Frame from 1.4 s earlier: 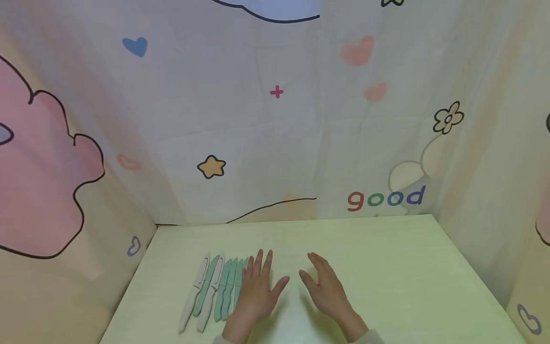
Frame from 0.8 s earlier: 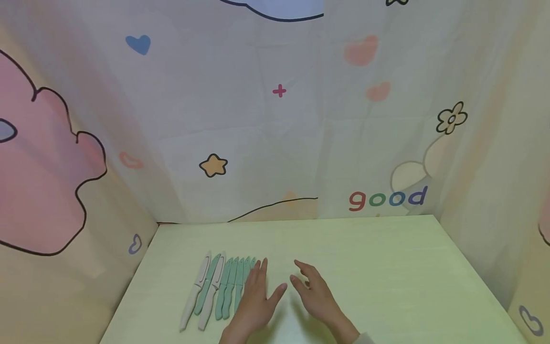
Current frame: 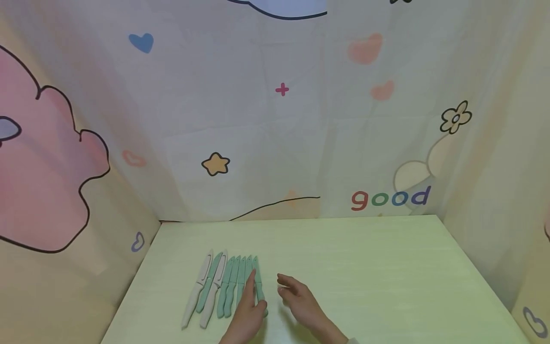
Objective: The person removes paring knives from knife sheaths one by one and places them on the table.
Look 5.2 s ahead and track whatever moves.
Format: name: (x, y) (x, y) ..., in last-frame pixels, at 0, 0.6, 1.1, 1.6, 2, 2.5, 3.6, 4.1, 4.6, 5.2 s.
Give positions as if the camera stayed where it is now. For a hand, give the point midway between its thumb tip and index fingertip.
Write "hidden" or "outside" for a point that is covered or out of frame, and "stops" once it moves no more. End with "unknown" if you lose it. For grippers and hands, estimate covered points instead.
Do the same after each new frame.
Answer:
mint green paring knife: (260, 290) (260, 290) (263, 289) (266, 290) (267, 289) (272, 289) (291, 289) (301, 290) (308, 292) (315, 295)
mint green knife sheath: (257, 268) (257, 268) (259, 269) (260, 271) (259, 268) (264, 267) (287, 266) (299, 266) (308, 268) (314, 270)
left hand: (262, 276) (263, 278) (263, 276) (263, 277) (265, 279) (273, 281) (291, 280) (301, 282) (308, 284) (314, 287)
right hand: (280, 273) (270, 281) (271, 283) (273, 281) (274, 281) (279, 282) (293, 283) (302, 284) (309, 285) (314, 289)

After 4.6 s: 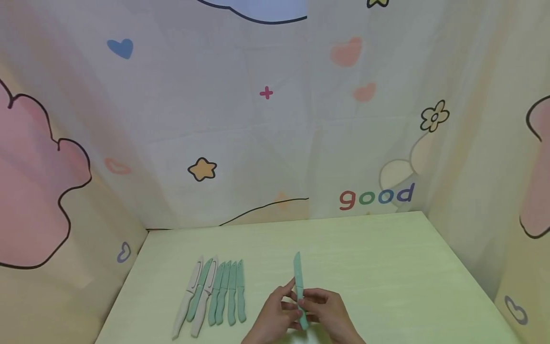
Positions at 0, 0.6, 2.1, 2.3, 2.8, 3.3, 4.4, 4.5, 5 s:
mint green paring knife: (300, 293) (306, 296) (308, 300) (309, 301) (309, 301) (310, 303) (310, 310) stops
mint green knife sheath: (298, 269) (304, 271) (307, 275) stops
left hand: (299, 286) (305, 288) (307, 263) stops
right hand: (300, 286) (305, 290) (308, 294) (308, 295) (308, 295) (308, 297) (309, 304) stops

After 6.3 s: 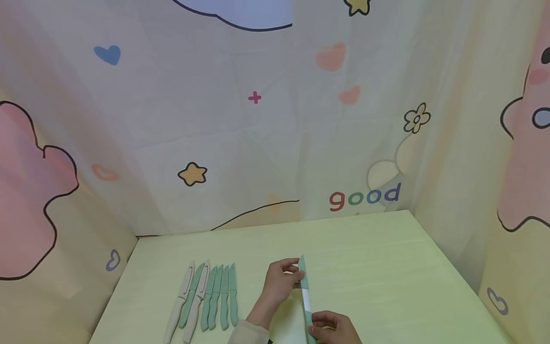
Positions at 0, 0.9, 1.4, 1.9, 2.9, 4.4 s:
mint green paring knife: (308, 315) (310, 318) (314, 315) (316, 312) (317, 309) (322, 302)
left hand: (302, 260) (302, 256) (301, 258) (303, 260) (306, 265) (310, 269)
right hand: (308, 314) (311, 318) (314, 314) (315, 310) (315, 305) (321, 296)

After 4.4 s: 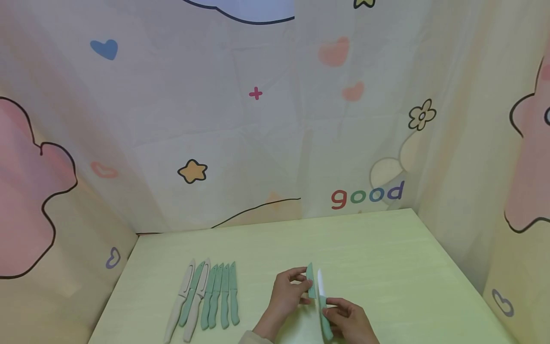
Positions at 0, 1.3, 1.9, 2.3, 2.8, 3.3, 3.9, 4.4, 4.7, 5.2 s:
mint green paring knife: (323, 302) (328, 276) (326, 263) (323, 260) (323, 255) (322, 250) (322, 245) stops
mint green knife sheath: (310, 280) (314, 275) (314, 265) (314, 261) (317, 259) (318, 253) (317, 249) stops
left hand: (311, 268) (314, 271) (312, 261) (311, 258) (313, 254) (314, 251) (313, 248) stops
right hand: (322, 295) (326, 278) (325, 264) (324, 260) (324, 254) (323, 249) (323, 247) (324, 246) stops

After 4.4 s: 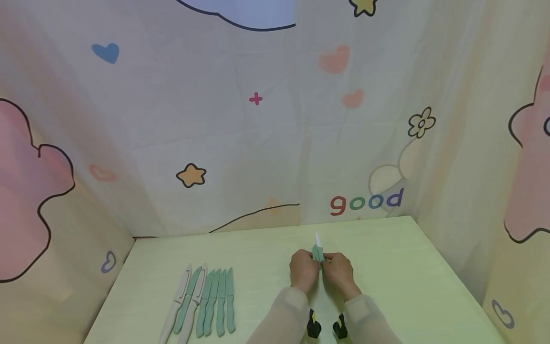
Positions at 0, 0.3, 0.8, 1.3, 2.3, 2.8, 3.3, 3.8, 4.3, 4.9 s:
left hand: (314, 255) (315, 254) (315, 252) (310, 255) (291, 264) (275, 275) (254, 286) (243, 297) stops
right hand: (323, 252) (324, 250) (325, 250) (325, 253) (296, 266) (280, 276) (269, 286) (254, 296) (247, 301) (246, 301)

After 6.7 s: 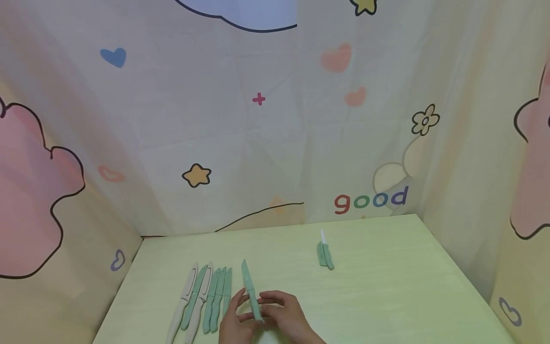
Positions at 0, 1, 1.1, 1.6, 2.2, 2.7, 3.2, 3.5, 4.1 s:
mint green paring knife with sheath: (252, 291) (266, 290) (268, 289) (276, 289) (285, 288) (290, 289) (292, 289) stops
left hand: (256, 297) (271, 299) (272, 299) (280, 297) (289, 294) (294, 295) (293, 293) (287, 277) (291, 261)
right hand: (263, 292) (271, 295) (273, 295) (281, 293) (288, 290) (292, 290) (293, 290) stops

